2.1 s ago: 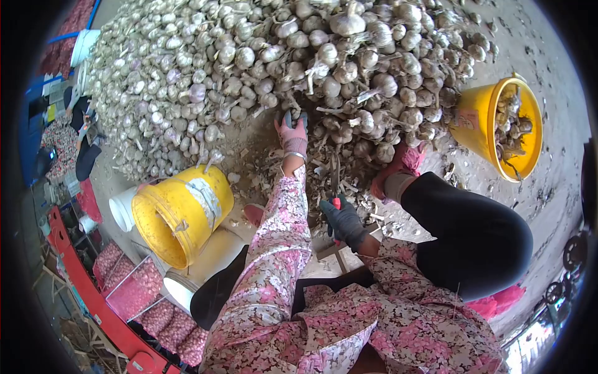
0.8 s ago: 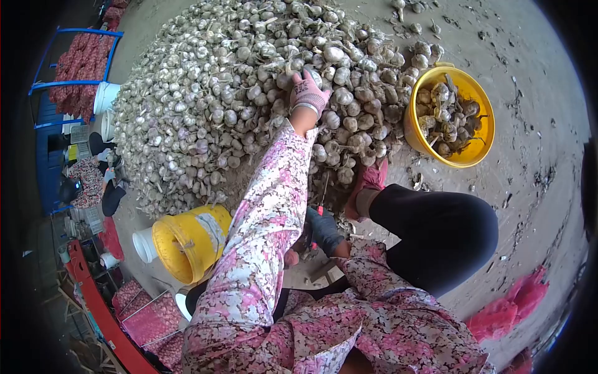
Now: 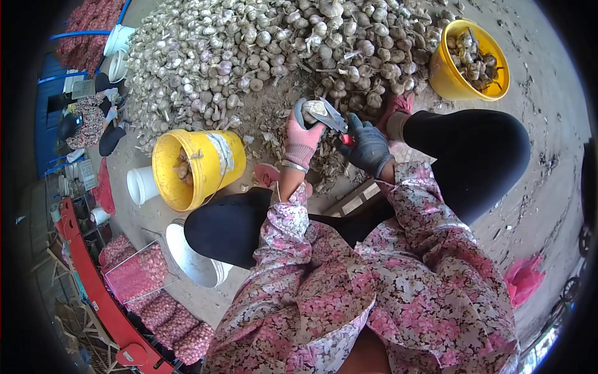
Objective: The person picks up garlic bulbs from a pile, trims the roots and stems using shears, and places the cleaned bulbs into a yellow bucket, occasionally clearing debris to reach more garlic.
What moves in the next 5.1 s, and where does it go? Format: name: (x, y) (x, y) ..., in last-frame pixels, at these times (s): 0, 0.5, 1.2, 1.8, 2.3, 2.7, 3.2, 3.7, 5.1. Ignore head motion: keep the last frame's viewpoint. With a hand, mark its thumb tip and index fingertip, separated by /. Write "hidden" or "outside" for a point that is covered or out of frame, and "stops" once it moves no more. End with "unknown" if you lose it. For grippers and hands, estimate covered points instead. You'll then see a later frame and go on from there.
red and blue handled shears: (340, 129) (336, 139) (335, 141) (344, 133) (343, 123) (353, 97) (331, 141) (326, 160) (337, 131)
garlic bulb: (314, 111) (313, 133) (303, 133) (230, 160) hidden hidden hidden hidden hidden
garlic bulb: hidden hidden hidden hidden (304, 31) (312, 42) (307, 123) (282, 136) hidden
left hand: (327, 120)/(307, 98) (312, 143)/(303, 127) (292, 130)/(304, 125) (233, 157)/(218, 151) (311, 33)/(302, 21) (318, 50)/(311, 36) (314, 133)/(303, 115) (272, 140)/(283, 133) (312, 123)/(308, 108)
right hand: (342, 143)/(353, 119) (339, 147)/(342, 144) (325, 156)/(333, 153) (326, 146)/(329, 153) (329, 129)/(327, 138) (344, 107)/(358, 93) (334, 150)/(338, 145) (318, 171)/(327, 166) (341, 146)/(348, 115)

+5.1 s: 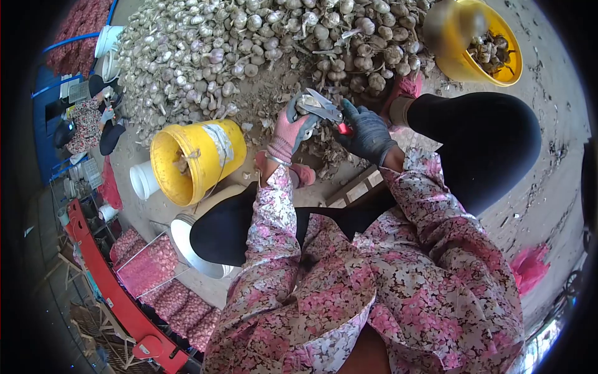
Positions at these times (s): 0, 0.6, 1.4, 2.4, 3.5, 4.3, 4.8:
red and blue handled shears: (336, 119) (332, 138) (345, 76) (324, 136) (354, 112) (346, 87) (333, 138)
garlic bulb: (306, 105) (300, 144) hidden hidden hidden hidden hidden
garlic bulb: hidden hidden (298, 23) (291, 130) (270, 114) hidden hidden
garlic bulb: hidden hidden hidden hidden hidden (307, 65) (301, 134)
left hand: (308, 111)/(305, 95) (300, 153)/(299, 139) (306, 23)/(296, 18) (298, 138)/(295, 124) (262, 107)/(277, 95) (313, 74)/(305, 61) (308, 145)/(299, 127)
right hand: (341, 136)/(347, 101) (339, 146)/(341, 140) (335, 90)/(332, 94) (332, 150)/(334, 117) (336, 118)/(336, 130) (346, 103)/(360, 76) (341, 148)/(343, 138)

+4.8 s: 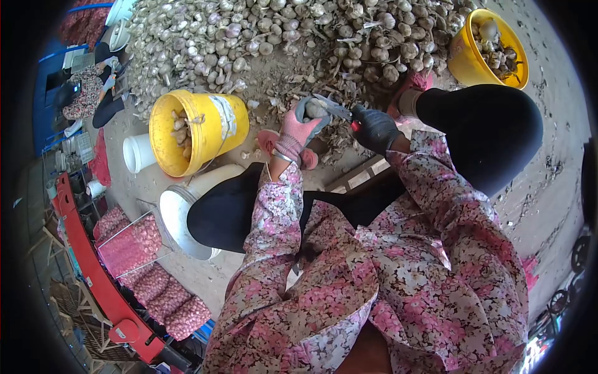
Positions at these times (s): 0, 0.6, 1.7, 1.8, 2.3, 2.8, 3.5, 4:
red and blue handled shears: (348, 116) (336, 120) (371, 92) (371, 93) (352, 97) (358, 90) (333, 85) (326, 116)
garlic bulb: hidden hidden hidden hidden hidden hidden (298, 59) (290, 101)
left hand: (322, 120)/(314, 101) (305, 101)/(319, 99) (326, 109)/(315, 99) (328, 112)/(318, 100) (166, 98)/(148, 102) outside/(285, 8) (301, 63)/(301, 57) (308, 107)/(284, 92)
right hand: (355, 126)/(357, 117) (327, 130)/(331, 127) (358, 96)/(357, 101) (357, 96)/(357, 102) (340, 101)/(339, 105) (341, 93)/(342, 95) (329, 99)/(338, 84) (331, 130)/(336, 99)

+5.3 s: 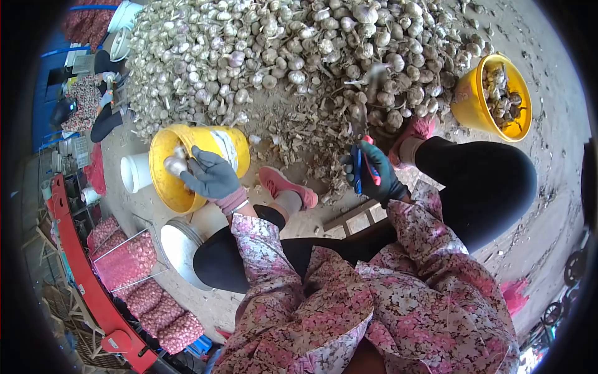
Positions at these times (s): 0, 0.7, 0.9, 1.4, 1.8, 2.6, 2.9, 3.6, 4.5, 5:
red and blue handled shears: (362, 138) (370, 121) (370, 119) (349, 164) (354, 157) (369, 151) (354, 144) (348, 139) (343, 172) (343, 188)
garlic bulb: hidden (319, 46) (330, 74) (321, 146) (315, 155) (291, 146) hidden hidden (296, 167) (311, 191)
garlic bulb: hidden hidden hidden hidden hidden (301, 76) (295, 73) (317, 122) (285, 145) (308, 173)
left hand: (197, 156)/(199, 148) (329, 54)/(317, 39) (333, 78)/(330, 69) (323, 155)/(318, 136) (322, 164)/(319, 150) (281, 131)/(289, 129) (301, 76)/(293, 76) (325, 135)/(311, 113) (282, 148)/(293, 140) (306, 176)/(319, 170)
right hand: (356, 146)/(349, 159) (358, 131)/(358, 128) (365, 133)/(379, 111) (354, 178)/(359, 159) (350, 173)/(355, 166) (354, 157)/(350, 163) (343, 149)/(340, 154) (351, 155)/(361, 125) (334, 184)/(341, 181) (331, 201)/(330, 195)

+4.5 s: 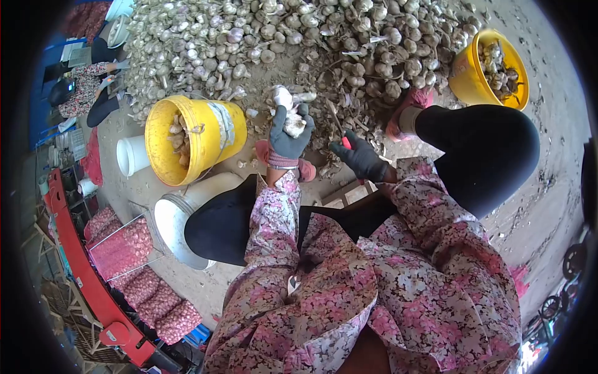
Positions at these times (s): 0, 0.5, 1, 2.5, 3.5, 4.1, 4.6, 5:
red and blue handled shears: (342, 134) (342, 144) hidden hidden (388, 92) (399, 97) (407, 125) (421, 110)
yellow bucket with white label: (193, 138) (193, 138) (193, 138) (221, 130) stops
garlic bulb: (294, 124) (310, 149) (175, 154) hidden hidden hidden hidden hidden
garlic bulb: (283, 97) (306, 124) (151, 161) hidden hidden hidden hidden hidden
garlic bulb: hidden hidden hidden hidden (343, 5) (329, 60) (367, 122) (387, 135)
left hand: (280, 105)/(291, 98) (304, 131)/(318, 128) (151, 160)/(153, 148) (250, 129)/(242, 128) (339, 1)/(325, 2) (325, 57)/(326, 53) (386, 128)/(376, 111) (396, 141)/(385, 120)
right hand: (333, 146)/(340, 144) (331, 156)/(329, 153) (341, 169)/(351, 161) (379, 170)/(378, 168) (374, 94)/(372, 108) (390, 109)/(389, 106) (395, 144)/(399, 131) (398, 124)/(397, 129)

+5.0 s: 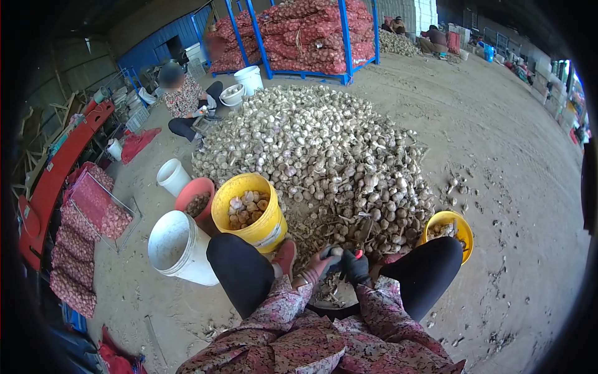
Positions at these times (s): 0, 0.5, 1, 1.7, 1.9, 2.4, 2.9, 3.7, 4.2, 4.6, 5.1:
red and blue handled shears: (362, 248) (357, 249) (338, 250) (343, 246) (344, 249) (342, 267) (345, 261) (351, 233) (345, 252) (343, 250) (341, 264)
garlic bulb: (335, 252) hidden hidden (324, 233) (326, 237) (325, 252) (285, 220) hidden hidden hidden hidden
garlic bulb: hidden hidden hidden hidden hidden hidden hidden hidden (325, 230) (320, 238) (322, 251)
left hand: (338, 256)/(337, 245) (335, 249)/(343, 250) (328, 248)/(335, 247) (327, 241)/(323, 227) (328, 245)/(324, 232) (328, 260)/(325, 251) (277, 209)/(282, 209) (325, 245)/(326, 256) (323, 229)/(328, 230) (326, 244)/(323, 232) (328, 257)/(325, 249)
right hand: (344, 251)/(343, 255) (348, 252)/(346, 254) (334, 259)/(338, 251) (342, 255)/(351, 237) (344, 259)/(351, 240) (344, 273)/(347, 271) (337, 266)/(338, 270) (353, 240)/(361, 238) (343, 260)/(351, 250) (344, 260)/(352, 245) (344, 268)/(346, 266)

